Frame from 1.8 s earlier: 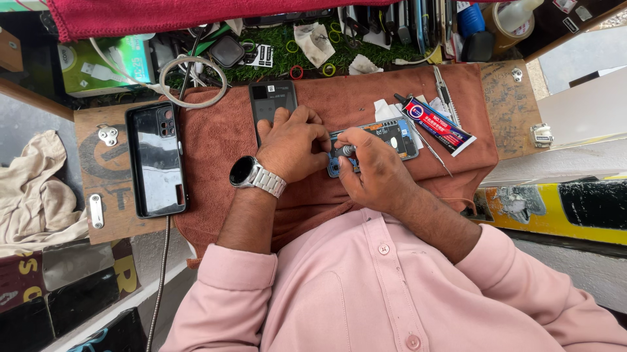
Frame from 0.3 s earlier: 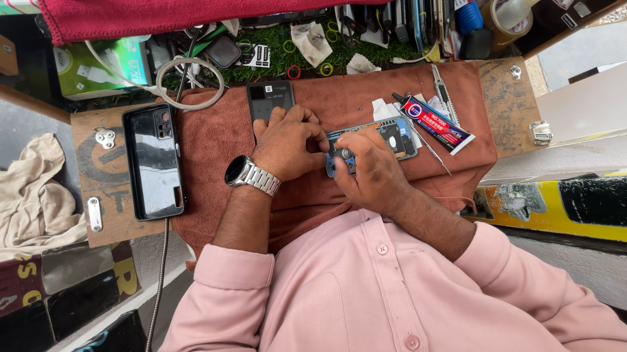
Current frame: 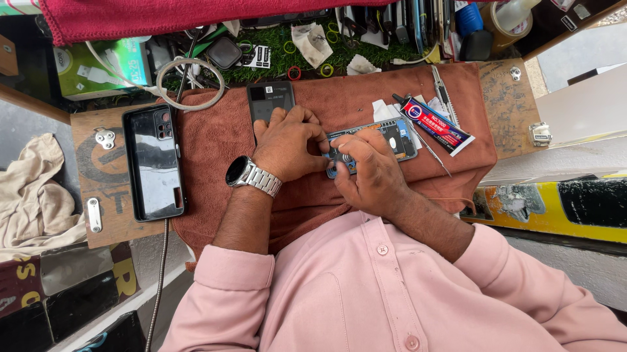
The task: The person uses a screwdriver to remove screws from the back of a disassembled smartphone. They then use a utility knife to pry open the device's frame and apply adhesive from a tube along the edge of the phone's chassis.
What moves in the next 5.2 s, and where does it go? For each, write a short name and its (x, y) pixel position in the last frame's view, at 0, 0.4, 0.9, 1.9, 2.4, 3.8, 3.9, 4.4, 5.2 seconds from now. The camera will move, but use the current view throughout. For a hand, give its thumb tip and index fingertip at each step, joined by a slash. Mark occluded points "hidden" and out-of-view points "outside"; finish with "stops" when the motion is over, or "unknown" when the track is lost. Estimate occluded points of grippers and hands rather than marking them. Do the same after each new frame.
small grey precision screwdriver: (344, 157) (346, 156) (346, 156) (356, 150) (372, 152) (358, 164) stops
left hand: (326, 171)/(322, 152) (326, 165)/(322, 152) (328, 164)/(323, 152) (328, 170)/(328, 153) (322, 152)/(318, 145) (286, 133)/(279, 120) (287, 129)/(278, 116) (285, 119)/(275, 111) (284, 118)/(272, 105)
right hand: (344, 165)/(342, 147) (350, 163)/(345, 143) (349, 163)/(346, 142) (359, 163)/(369, 139) (365, 156)/(374, 142) (359, 171)/(358, 152) (364, 171)/(359, 152) (367, 171)/(362, 154) (369, 173)/(364, 157)

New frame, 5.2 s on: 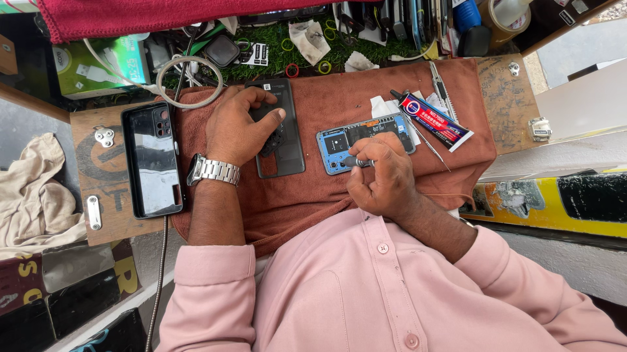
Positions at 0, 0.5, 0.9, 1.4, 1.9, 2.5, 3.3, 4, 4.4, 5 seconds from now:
small grey precision screwdriver: (357, 162) (375, 159) (382, 160) (378, 160) (367, 163) (371, 166) (374, 164) (376, 164) (372, 165) (365, 165)
left hand: (282, 116)/(270, 103) (339, 168)/(344, 148) (300, 144)/(298, 137) (284, 141)/(283, 133) (286, 138)/(285, 128) (298, 133)/(293, 118) (332, 155)/(333, 144) (306, 143)/(306, 136) (289, 135)/(288, 127) (322, 150)/(316, 131)
right hand: (367, 170)/(362, 154) (386, 169)/(390, 152) (382, 167)/(394, 151) (377, 166)/(388, 151) (368, 168)/(371, 153) (378, 173)/(377, 159) (382, 173)/(381, 158) (374, 170)/(388, 156) (368, 169)/(381, 158) (351, 167)/(367, 154)

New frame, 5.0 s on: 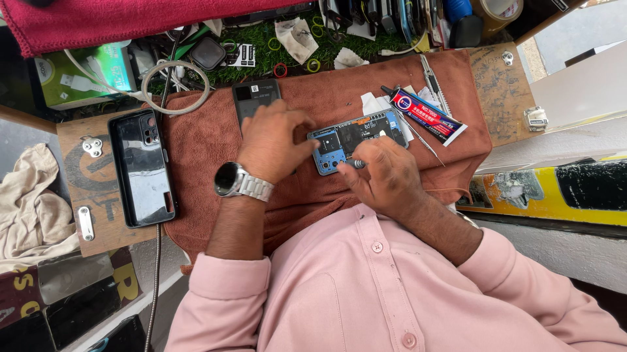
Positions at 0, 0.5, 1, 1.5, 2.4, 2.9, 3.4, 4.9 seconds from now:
small grey precision screwdriver: (357, 163) (358, 158) (357, 161) (358, 164) (358, 165) (365, 160) (357, 164) (331, 163)
left hand: (314, 149)/(308, 131) (322, 155)/(315, 130) (324, 156)/(316, 132) (324, 156)/(316, 133) (325, 159)/(334, 143) (331, 169)/(334, 160) (269, 134)/(267, 125) (313, 159)/(307, 134)
right hand: (343, 165)/(359, 152) (344, 163)/(359, 148) (358, 167)/(353, 150) (363, 170)/(358, 154) (364, 174)/(360, 159) (377, 175)/(376, 157) (353, 172)/(364, 158) (342, 176)/(330, 162)

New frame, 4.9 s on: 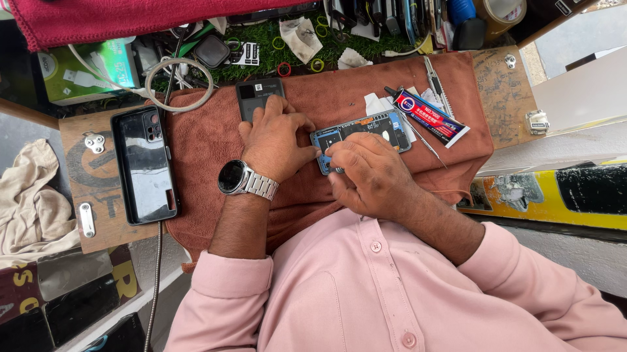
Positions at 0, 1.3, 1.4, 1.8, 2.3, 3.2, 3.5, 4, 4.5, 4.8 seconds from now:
small grey precision screwdriver: (335, 162) (359, 159) (362, 158) (391, 139) (421, 151) (411, 143) (405, 124) (387, 123) stops
opened blue smartphone: (361, 142) (361, 142) (361, 142) (361, 142) (361, 142) (339, 169) stops
left hand: (316, 158)/(310, 133) (316, 166)/(324, 153) (321, 170)/(328, 158) (306, 149)/(307, 142) (280, 130)/(282, 113) (350, 162)/(344, 140) (351, 163)/(345, 143) (352, 164)/(345, 143) (333, 142)/(321, 116) (291, 127)/(249, 75)
right hand: (345, 175)/(334, 162) (366, 174)/(367, 157) (369, 172)/(372, 153) (389, 148)/(406, 131) (418, 139)/(423, 127) (406, 135)/(415, 126) (401, 119)/(419, 110) (384, 128)/(387, 115) (375, 126)/(383, 118) (376, 126)/(384, 115)

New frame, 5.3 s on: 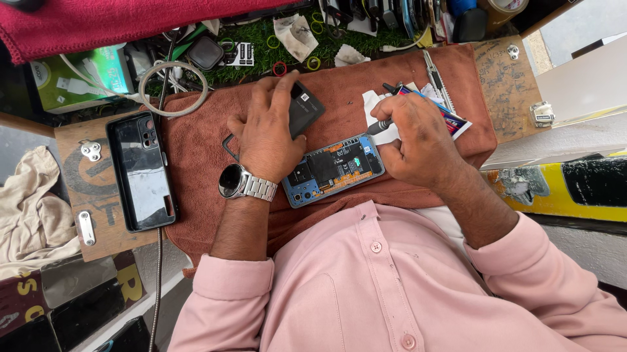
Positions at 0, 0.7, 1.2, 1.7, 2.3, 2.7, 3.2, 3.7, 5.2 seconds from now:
small grey precision screwdriver: (380, 126) (381, 126) (382, 128) (387, 128) (397, 127) (394, 126) (391, 125) (389, 125) (385, 136)
dark grey phone back cover: (273, 124) (292, 117) stops
left hand: (303, 145)/(290, 72) (309, 146)/(285, 78) (318, 139)/(299, 90) (349, 153)/(346, 136) (299, 127)/(296, 117) (301, 128)/(297, 120) (306, 128)/(297, 114) (326, 149)/(319, 117) (346, 160)/(343, 130)
right hand: (390, 134)/(384, 114) (387, 136)/(390, 122) (388, 137)/(389, 122) (407, 146)/(400, 123) (399, 130)/(409, 119) (388, 130)/(396, 119) (377, 124)/(390, 114) (387, 135)/(390, 115) (400, 149)/(394, 130)

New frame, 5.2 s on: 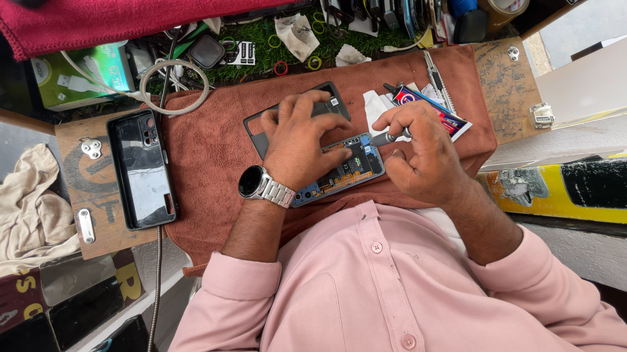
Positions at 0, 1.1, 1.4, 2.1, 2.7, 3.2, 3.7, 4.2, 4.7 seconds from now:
left hand: (348, 161)/(344, 131) (311, 126)/(303, 117) (332, 146)/(323, 121) (344, 163)/(333, 125) (344, 163)/(331, 125) (344, 164)/(332, 125) (345, 164)/(331, 125) (344, 164)/(332, 126) (351, 165)/(354, 141)
right hand: (402, 150)/(396, 132) (386, 145)/(396, 133) (378, 145)/(391, 138) (376, 148)/(390, 135) (377, 152)/(386, 137) (389, 156)/(389, 136) (390, 154)/(391, 141) (394, 157)/(393, 143) (409, 159)/(398, 139)

